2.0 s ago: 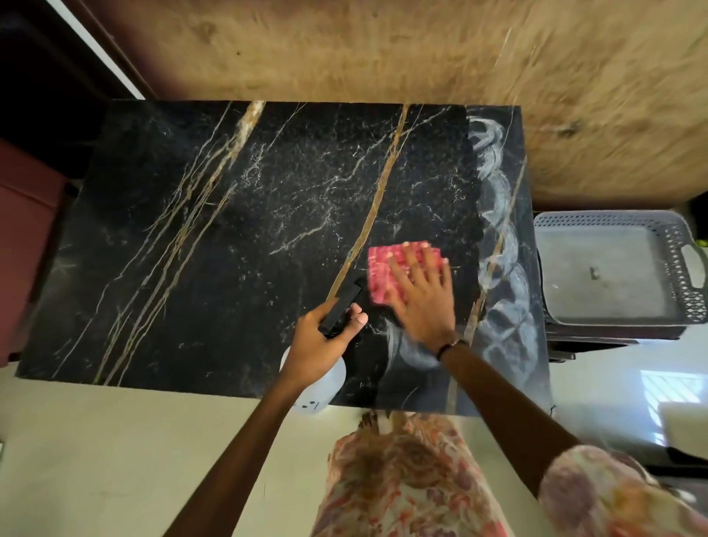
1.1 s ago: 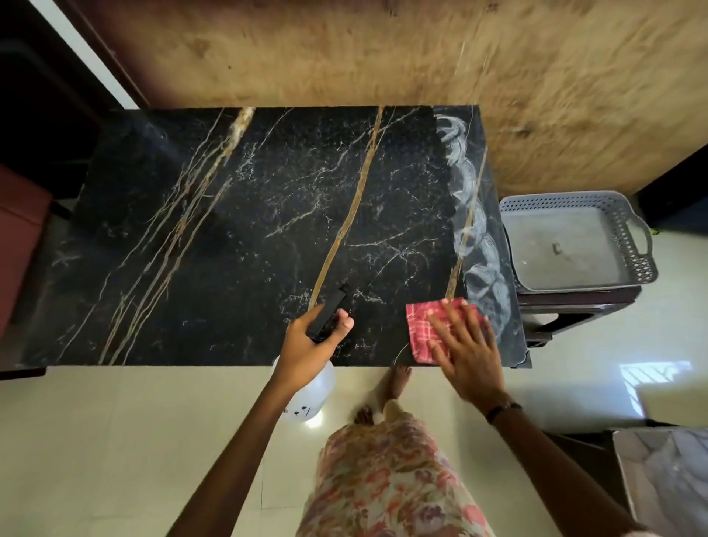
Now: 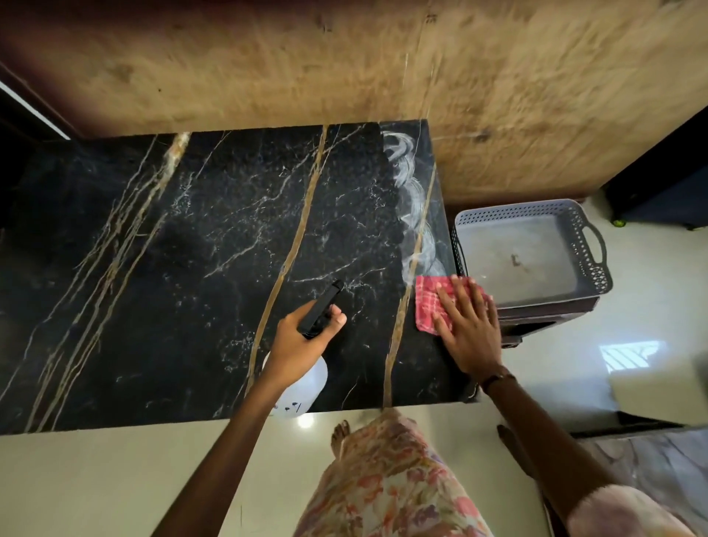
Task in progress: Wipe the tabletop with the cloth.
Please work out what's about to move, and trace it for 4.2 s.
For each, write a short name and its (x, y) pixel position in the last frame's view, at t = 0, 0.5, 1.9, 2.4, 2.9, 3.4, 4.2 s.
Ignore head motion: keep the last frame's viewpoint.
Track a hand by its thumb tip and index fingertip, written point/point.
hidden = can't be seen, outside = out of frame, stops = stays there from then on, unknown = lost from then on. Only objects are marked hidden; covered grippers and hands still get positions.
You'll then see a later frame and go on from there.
red checkered cloth: (445, 304) (437, 251) (398, 161) (360, 133) (355, 179) (373, 121) (377, 117)
white spray bottle with black trigger: (303, 363) (343, 292) (345, 197) (316, 200) (236, 214) (220, 210) (191, 221)
left hand: (343, 315)/(342, 313) (377, 250)/(374, 251) (374, 161)/(371, 165) (344, 161)/(342, 166) (270, 173)/(270, 179) (252, 171)/(253, 174) (225, 184)/(227, 185)
right hand: (439, 314)/(444, 289) (435, 262)/(435, 237) (398, 171)/(392, 150) (349, 138)/(352, 119) (354, 189)/(355, 170) (360, 131)/(363, 119) (346, 123)/(373, 118)

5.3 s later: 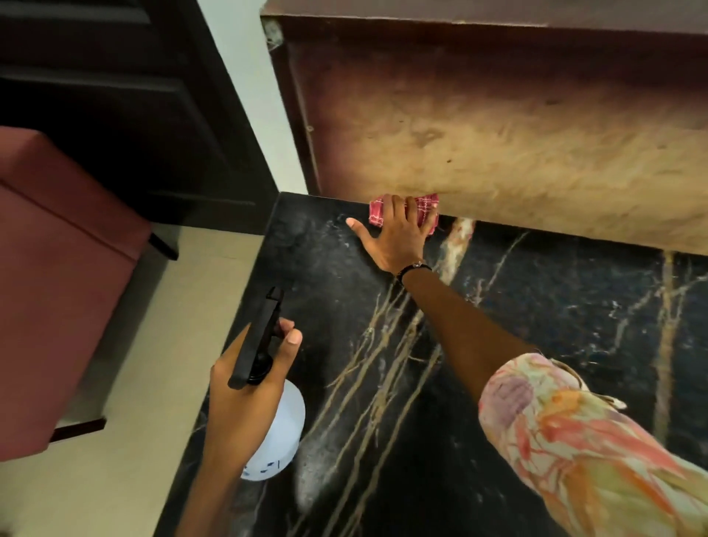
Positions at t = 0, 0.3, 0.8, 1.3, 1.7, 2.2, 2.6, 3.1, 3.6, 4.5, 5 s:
red checkered cloth: (404, 211) (301, 196) (413, 213) outside outside outside outside outside outside outside outside
white spray bottle with black trigger: (265, 407) (209, 423) (300, 432) (634, 455) outside outside outside outside outside outside outside
left hand: (296, 336)/(298, 326) (242, 354)/(246, 343) (332, 359)/(332, 347) (658, 380)/(643, 369) outside outside outside outside outside outside outside
right hand: (350, 222)/(386, 202) (249, 211)/(284, 178) (378, 222)/(401, 204) (696, 268)/(706, 246) outside outside outside outside outside outside outside

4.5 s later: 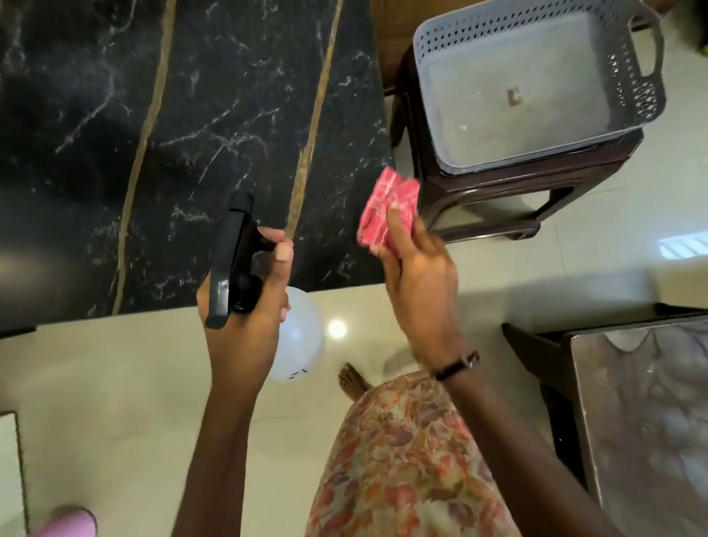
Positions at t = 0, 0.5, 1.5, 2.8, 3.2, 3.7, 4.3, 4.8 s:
red checkered cloth: (388, 210) (392, 262) (328, 268) (96, 295) (28, 306) outside outside outside
white spray bottle with black trigger: (272, 310) (211, 413) (188, 414) (53, 449) outside outside outside outside
left hand: (281, 248)/(286, 239) (228, 359)/(230, 351) (192, 363)/(193, 355) (47, 394)/(41, 390) outside outside outside outside
right hand: (380, 241)/(394, 202) (390, 293)/(380, 273) (347, 288)/(307, 295) (133, 314)/(78, 324) (62, 328)/(13, 333) outside outside outside

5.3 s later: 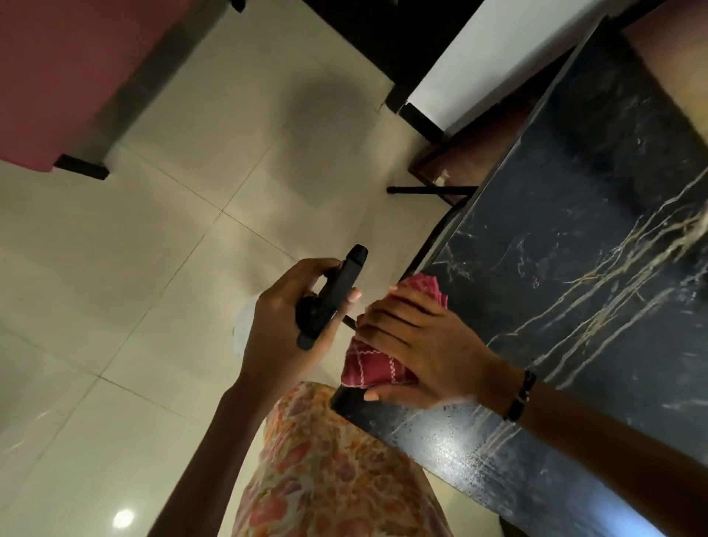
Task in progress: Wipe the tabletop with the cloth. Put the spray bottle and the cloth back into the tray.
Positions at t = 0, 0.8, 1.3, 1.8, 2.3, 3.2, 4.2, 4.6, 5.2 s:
red checkered cloth: (389, 334) (496, 179) (543, 105) (610, 88) (477, 357) (470, 449) (475, 426) (481, 431) (481, 431)
white spray bottle with black trigger: (285, 321) (377, 203) (401, 179) (398, 195) (490, 285) outside (488, 476) (526, 506) outside
left hand: (361, 290)/(342, 270) (455, 179)/(441, 167) (479, 159)/(466, 143) (485, 182)/(466, 161) (573, 242)/(556, 229) (611, 502)/(602, 501) (545, 452)/(539, 398) (612, 494)/(574, 406) outside
right hand: (364, 388)/(362, 326) (468, 206)/(467, 171) (518, 117)/(526, 94) (616, 89)/(628, 85) (472, 388)/(476, 344) (458, 489)/(459, 432) (459, 451)/(493, 415) (430, 475)/(523, 410) outside

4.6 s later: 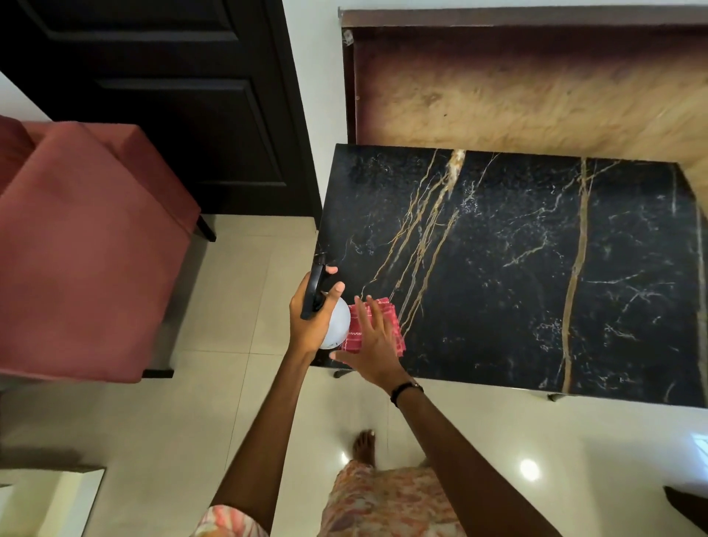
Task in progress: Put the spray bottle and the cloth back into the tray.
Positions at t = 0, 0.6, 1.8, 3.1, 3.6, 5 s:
red checkered cloth: (374, 327) (374, 327) (374, 327) (374, 327) (374, 327) (435, 322)
white spray bottle with black trigger: (327, 312) (591, 311) outside outside stops
left hand: (342, 285)/(324, 270) (640, 275)/(631, 257) outside outside (547, 272)/(550, 264) (419, 313)/(410, 311)
right hand: (334, 351)/(358, 298) (564, 333)/(564, 283) outside outside (588, 252)/(590, 243) (445, 308)/(441, 309)

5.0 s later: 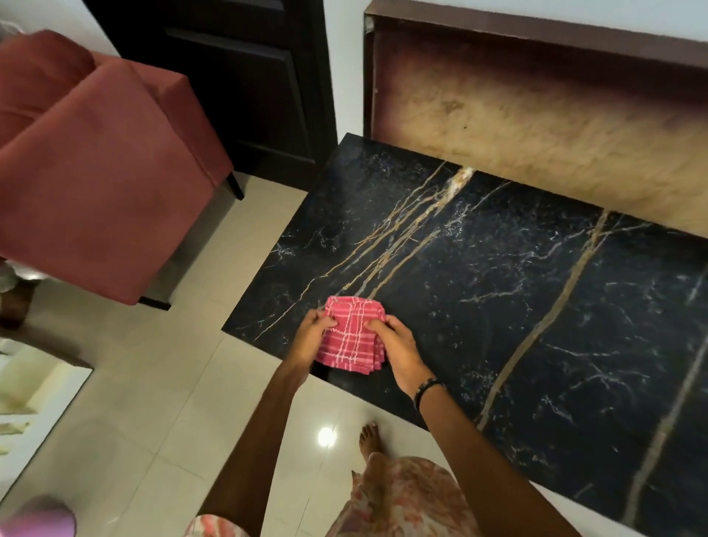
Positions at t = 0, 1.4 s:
red checkered cloth: (351, 334) outside
left hand: (335, 321)/(332, 316) outside
right hand: (364, 323)/(364, 323) outside

